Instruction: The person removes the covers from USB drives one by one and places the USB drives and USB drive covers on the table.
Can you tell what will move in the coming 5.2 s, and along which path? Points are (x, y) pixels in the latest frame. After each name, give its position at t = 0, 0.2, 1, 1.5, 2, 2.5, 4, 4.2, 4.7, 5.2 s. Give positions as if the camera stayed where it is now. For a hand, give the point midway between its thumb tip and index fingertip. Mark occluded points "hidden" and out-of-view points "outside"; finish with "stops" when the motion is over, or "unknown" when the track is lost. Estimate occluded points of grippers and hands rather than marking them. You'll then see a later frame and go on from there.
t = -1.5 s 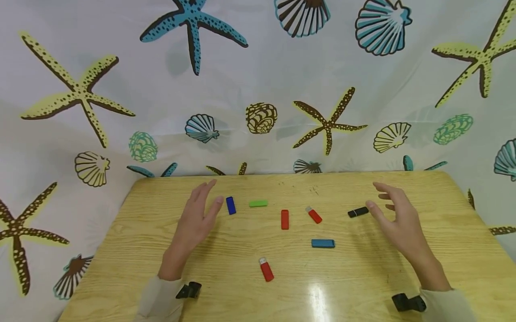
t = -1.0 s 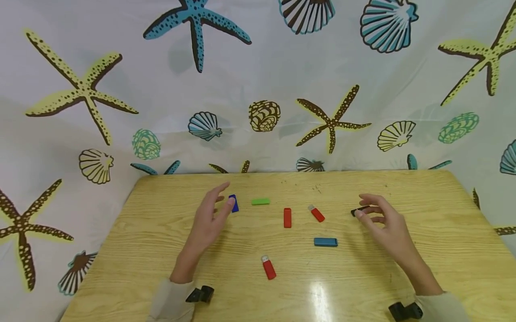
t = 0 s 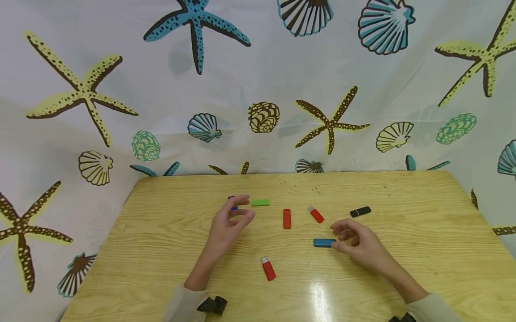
light blue USB drive: (327, 242) (327, 242) (327, 244) (324, 237) (319, 231) (318, 229) (308, 217) (307, 219) (309, 220) (322, 214)
light blue USB cap: (316, 242) (316, 242) (316, 241) (313, 235) (307, 228) (306, 227) (296, 217) (295, 219) (296, 220) (274, 212)
left hand: (240, 200) (245, 203) (260, 212) (265, 213) (270, 214) (277, 217) (282, 212) (280, 213) (282, 215) (261, 207)
right hand: (311, 228) (309, 231) (307, 235) (305, 230) (300, 225) (299, 223) (291, 212) (290, 213) (293, 214) (306, 209)

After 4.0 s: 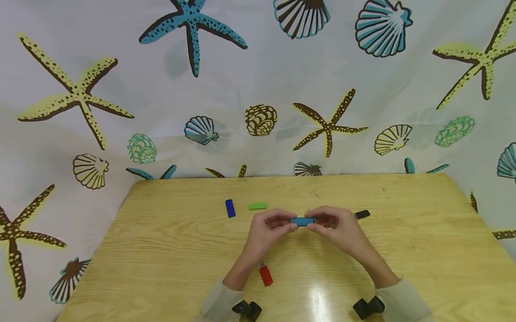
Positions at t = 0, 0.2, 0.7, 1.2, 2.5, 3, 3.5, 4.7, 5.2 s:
light blue USB drive: (306, 221) (305, 223) (307, 224) (320, 218) (313, 191) (305, 185) stops
light blue USB cap: (293, 221) (293, 223) (294, 224) (272, 215) (280, 193) (278, 186) (282, 185) stops
left hand: (280, 216) (278, 216) (280, 218) (258, 211) (266, 190) (265, 184) stops
right hand: (289, 215) (288, 216) (291, 218) (304, 213) (298, 188) (292, 181) stops

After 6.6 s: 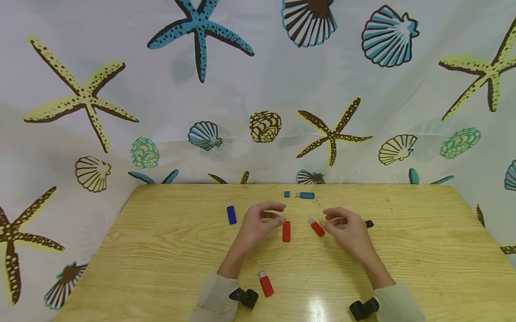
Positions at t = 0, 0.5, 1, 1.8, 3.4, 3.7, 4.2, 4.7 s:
red USB drive: (318, 229) (318, 228) (318, 231) (311, 234) (309, 231) (333, 221) (327, 220) (324, 222)
clear USB cap: (311, 221) (311, 221) (309, 228) (301, 232) (298, 231) (291, 226) (279, 219) (277, 219)
left hand: (270, 207) (273, 214) (282, 223) stops
right hand: (303, 212) (299, 221) (299, 224) (294, 227) (292, 223) (310, 215) stops

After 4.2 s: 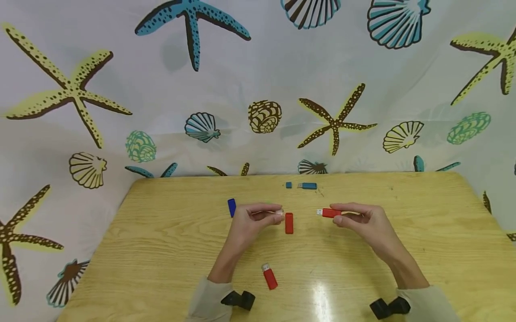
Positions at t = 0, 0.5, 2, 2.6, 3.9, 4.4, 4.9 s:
red USB drive: (330, 213) (327, 214) (319, 196) (312, 193) (309, 197) stops
clear USB cap: (281, 212) (279, 213) (287, 195) stops
left hand: (265, 207) (265, 205) (272, 191) stops
right hand: (312, 207) (310, 208) (303, 191) (297, 188) (294, 189) (295, 188) (300, 190)

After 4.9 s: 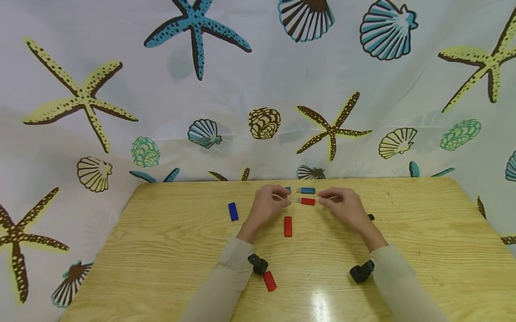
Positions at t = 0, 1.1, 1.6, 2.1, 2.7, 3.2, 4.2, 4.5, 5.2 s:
black USB drive: (371, 216) (371, 216) (371, 216) (367, 218) (368, 222) (362, 224) (341, 227) (337, 228) (327, 224)
black USB cap: hidden (355, 222) (355, 222) (357, 222) (355, 219) (350, 221) (328, 226) (324, 227) (314, 222)
left hand: (274, 194) (278, 203) (284, 207) (291, 212) (299, 218) (303, 220) (309, 220) (308, 221) (299, 218)
right hand: (299, 193) (321, 202) (332, 206) (340, 211) (341, 217) (335, 217) (317, 222) (313, 223) (307, 218)

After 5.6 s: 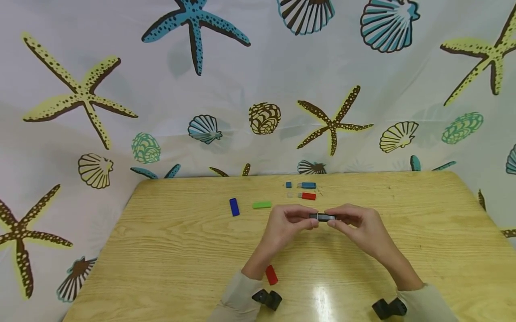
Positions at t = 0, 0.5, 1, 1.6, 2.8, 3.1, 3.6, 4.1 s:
black USB drive: (327, 217) (324, 216) (325, 216) (344, 203) (320, 199) (317, 199) (313, 201) (310, 204)
black USB cap: (314, 216) (311, 215) (309, 215) (280, 201) (287, 198) (288, 199) (289, 202) (289, 203)
left hand: (299, 212) (297, 210) (290, 208) (267, 196) (272, 195) stops
right hand: (307, 212) (306, 211) (310, 208) (325, 201) (303, 195) (300, 195) (297, 196) (295, 198)

